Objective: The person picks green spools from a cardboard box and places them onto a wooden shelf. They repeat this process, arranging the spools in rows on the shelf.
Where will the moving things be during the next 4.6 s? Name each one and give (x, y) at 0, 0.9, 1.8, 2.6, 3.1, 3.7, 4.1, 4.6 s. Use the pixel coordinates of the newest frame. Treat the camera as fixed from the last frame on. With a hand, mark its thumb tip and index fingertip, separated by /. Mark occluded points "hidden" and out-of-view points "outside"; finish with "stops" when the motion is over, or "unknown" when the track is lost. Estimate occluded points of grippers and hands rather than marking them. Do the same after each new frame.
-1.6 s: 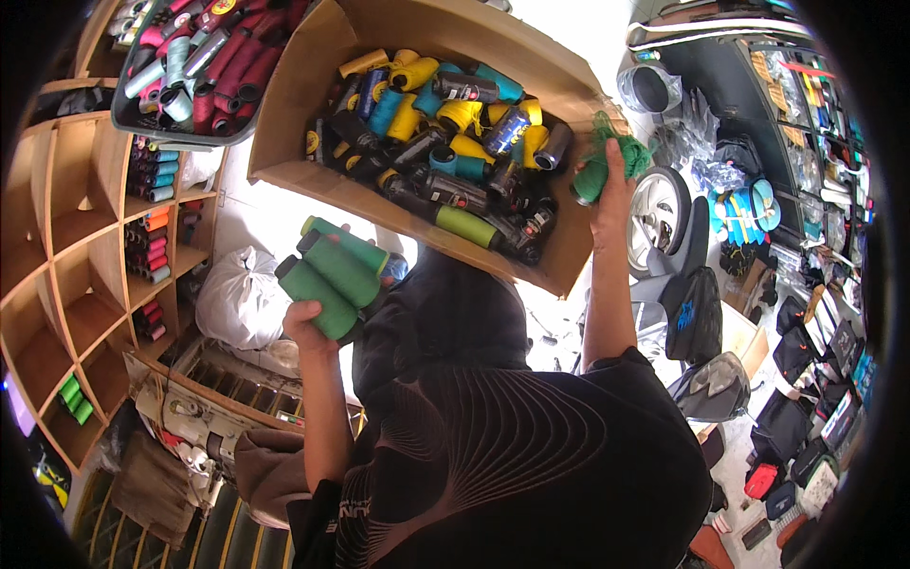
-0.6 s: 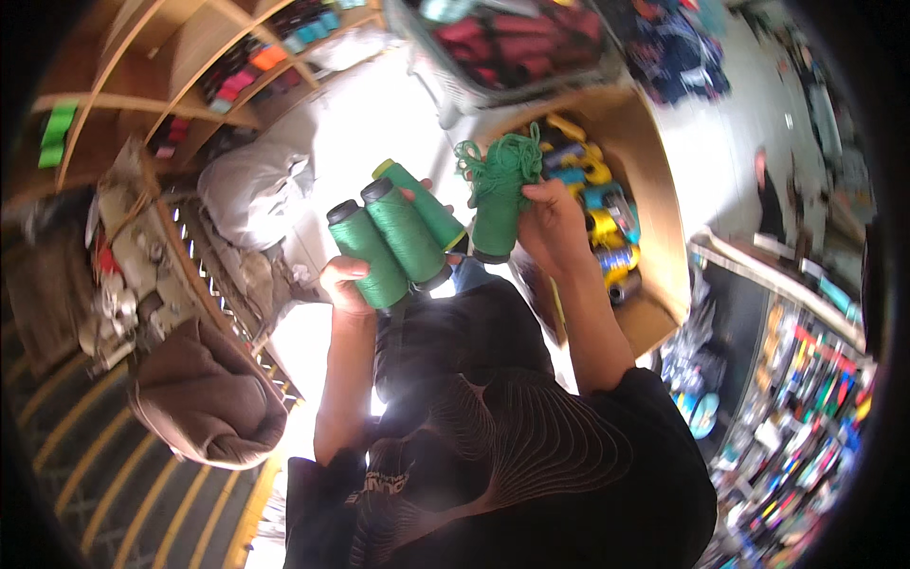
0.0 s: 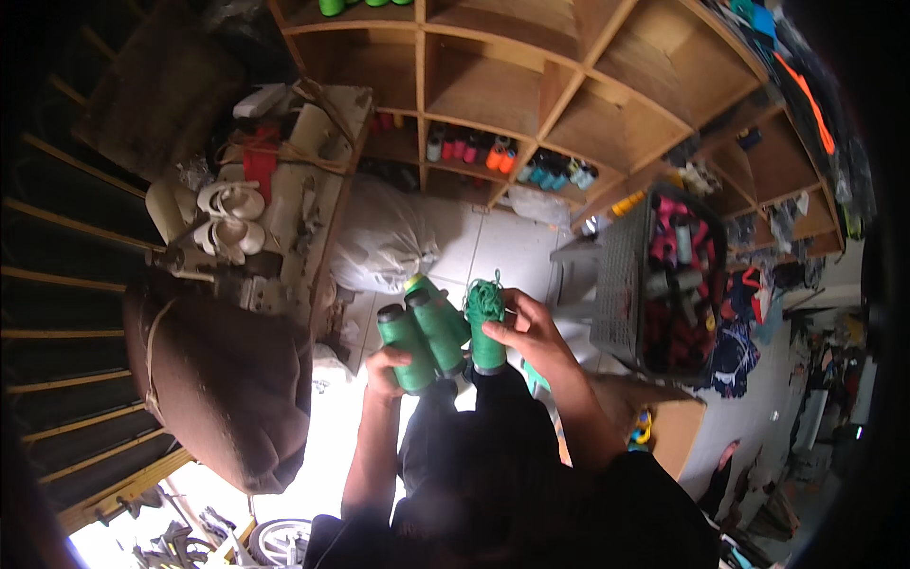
green spool with tangled loose thread: (486, 326) outside outside hidden hidden outside stops
green spool with yellow core: (441, 306) (350, 125) (347, 110) (322, 50) outside outside stops
dark green spool with black core: (435, 331) (345, 139) (338, 115) (307, 68) (296, 72) (309, 80) (316, 75) (311, 64)
dark green spool with black core: (407, 349) (325, 160) (318, 133) (285, 82) (280, 90) (292, 98) (298, 93) (293, 85)
left hand: (402, 358)/(435, 301) (318, 163)/(351, 123) (314, 138)/(344, 104) (270, 93)/(314, 51) (268, 96)/(298, 58) (283, 100)/(308, 71) (290, 94)/(317, 66) (289, 85)/(324, 58)
right hand: (485, 327)/(484, 301) outside outside (314, 47)/(325, 57) outside outside outside (300, 62)/(312, 64)

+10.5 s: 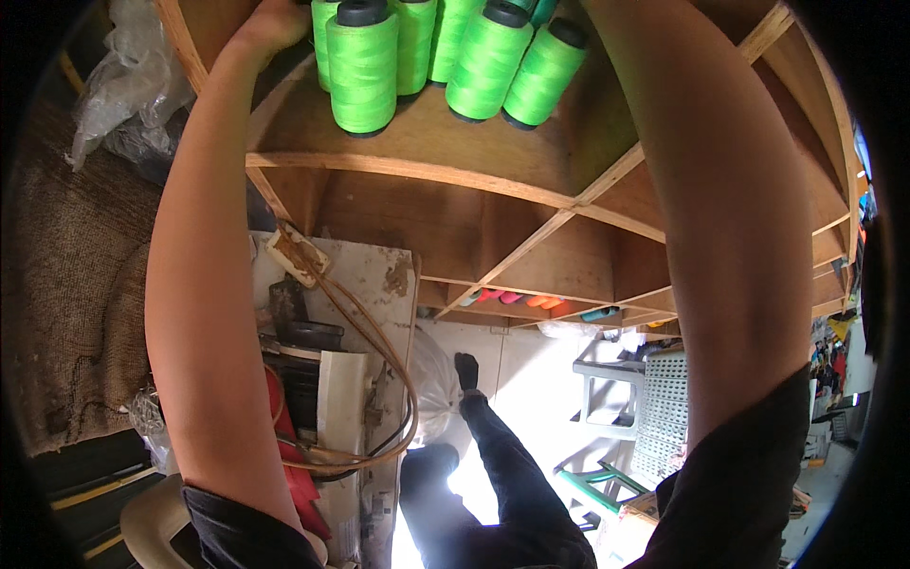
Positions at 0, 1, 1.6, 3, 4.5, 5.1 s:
lime green thread spool: (323, 40) (323, 40) (323, 34) (327, 18) (313, 10) (313, 10)
lime green thread spool: (363, 68) (363, 68) (363, 68) (363, 68) (350, 44) (353, 48)
lime green thread spool: (414, 43) (414, 43) (412, 46) (446, 35) (446, 35) (444, 44)
left hand: outside (391, 81)/(289, 35) (360, 40)/outside (299, 15)/outside (381, 58)/(327, 37) (387, 73)/(336, 45)
right hand: outside outside (425, 27)/outside outside outside outside

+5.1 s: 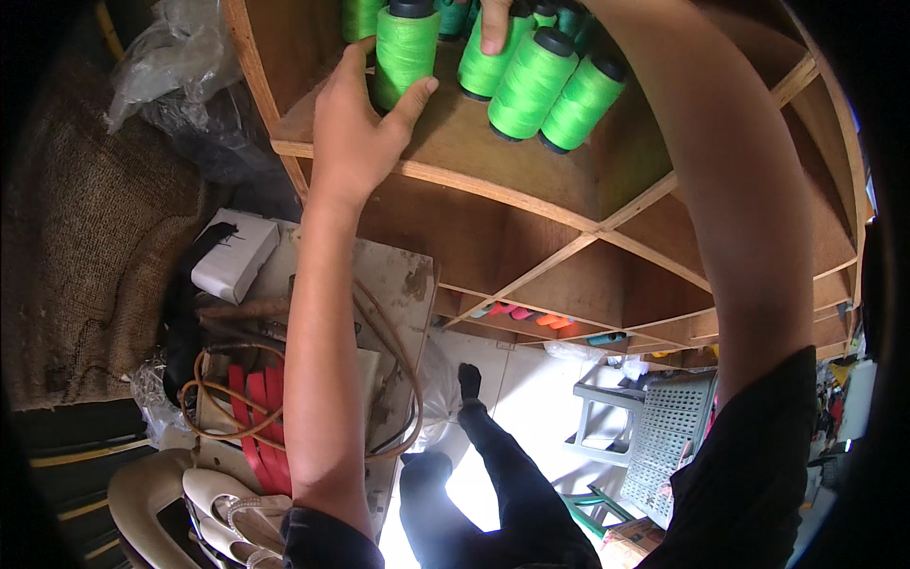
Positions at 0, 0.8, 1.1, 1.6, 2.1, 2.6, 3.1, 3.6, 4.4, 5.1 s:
lime green thread spool: (405, 54) (408, 57) (435, 53) (455, 58) (452, 46) (410, 43) (407, 48) (408, 63) (422, 76) (415, 7)
lime green thread spool: (486, 60) (439, 23) (414, 6) (414, 6) (414, 6) hidden hidden hidden hidden outside
lime green thread spool: (542, 17) (542, 17) (542, 17) (542, 17) (536, 35) (528, 62) (509, 68) (509, 71) (512, 64) (512, 64)
lime green thread spool: (530, 85) (530, 85) (530, 85) (530, 85) (501, 56) (461, 45) (459, 52) stops
left hand: (433, 83)/(385, 47) (439, 87)/(376, 54) (449, 77)/(405, 42) (490, 102)/(409, 24) (508, 105)/(419, 22) (476, 64)/(444, 27) (452, 91)/(437, 47) outside/(399, 6) outside/(365, 14) (398, 53)/(399, 31)
right hand: outside outside (578, 68)/(586, 42) (571, 2)/(580, 1) (506, 7)/(522, 13) (520, 21)/(519, 21) (520, 49)/(498, 34) (466, 44)/(452, 23) (411, 40)/(414, 4) outside

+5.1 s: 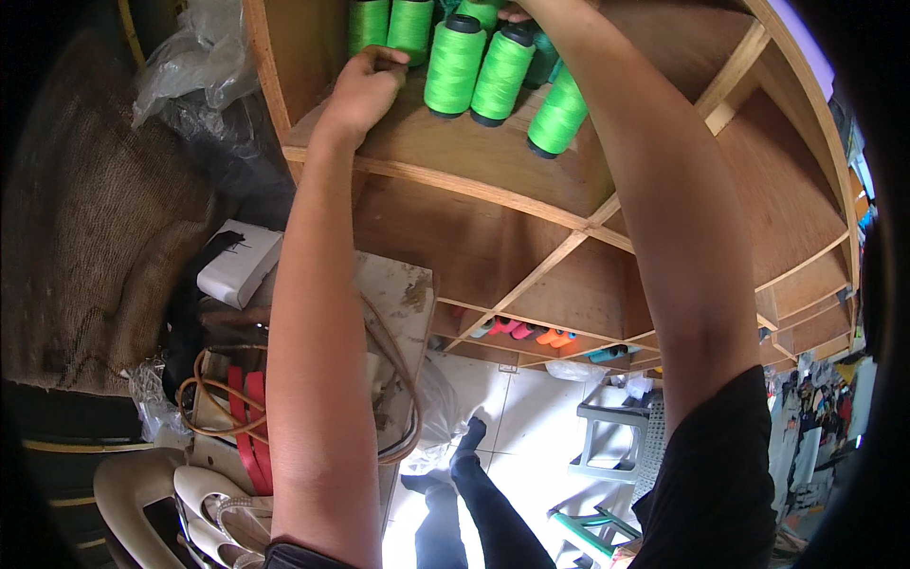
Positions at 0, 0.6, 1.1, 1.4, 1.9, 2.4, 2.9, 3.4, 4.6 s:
lime green thread spool: (481, 14) (438, 30) (431, 22) hidden hidden hidden (479, 49) stops
lime green thread spool: (454, 67) (454, 67) (454, 67) (454, 67) (443, 72) (451, 49) (445, 43) stops
left hand: (395, 74)/(396, 54) (412, 91)/(402, 51) (397, 90)/(396, 51) (389, 92)/(395, 57) (395, 88)/(402, 49) (417, 99)/(423, 63) unknown
right hand: outside (447, 14)/(466, 14) outside/(449, 5) (416, 0)/outside (434, 50)/(450, 27) outside (475, 29)/(482, 30) (494, 19)/(509, 19) (538, 73)/(569, 70)

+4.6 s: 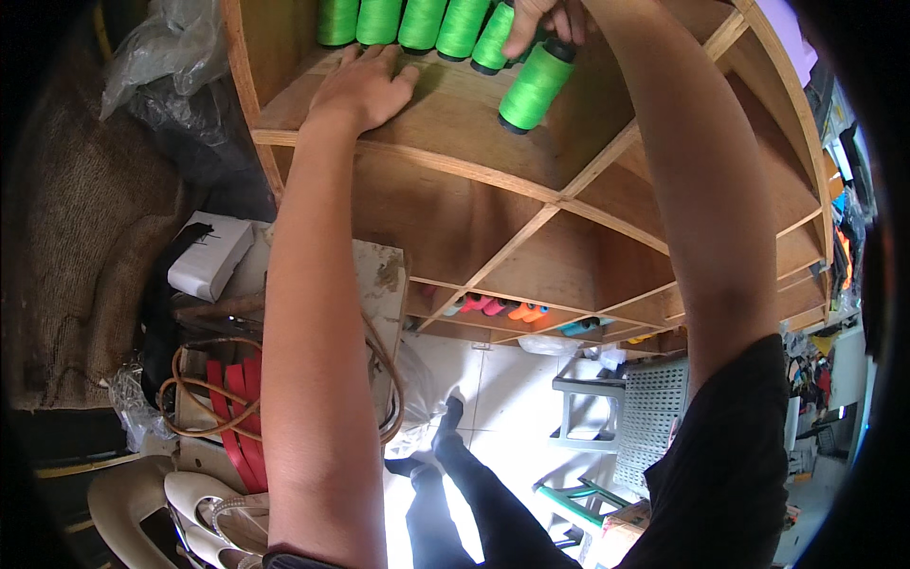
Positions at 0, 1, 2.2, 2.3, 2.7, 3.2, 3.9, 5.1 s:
lime green thread spool: (536, 87) (527, 54) (619, 81) (619, 81) hidden hidden hidden hidden
left hand: (409, 69)/(386, 43) (410, 72)/(393, 46) (365, 63)/(342, 40) (330, 87)/(320, 61) (531, 418)/(528, 394) (457, 523)/(455, 502) (651, 566)/(660, 559) outside/(608, 568)
right hand: (517, 50)/(547, 48) (504, 46)/(529, 9) (433, 364)/(445, 330) (445, 477)/(449, 469) (520, 560)/(519, 561) outside outside outside

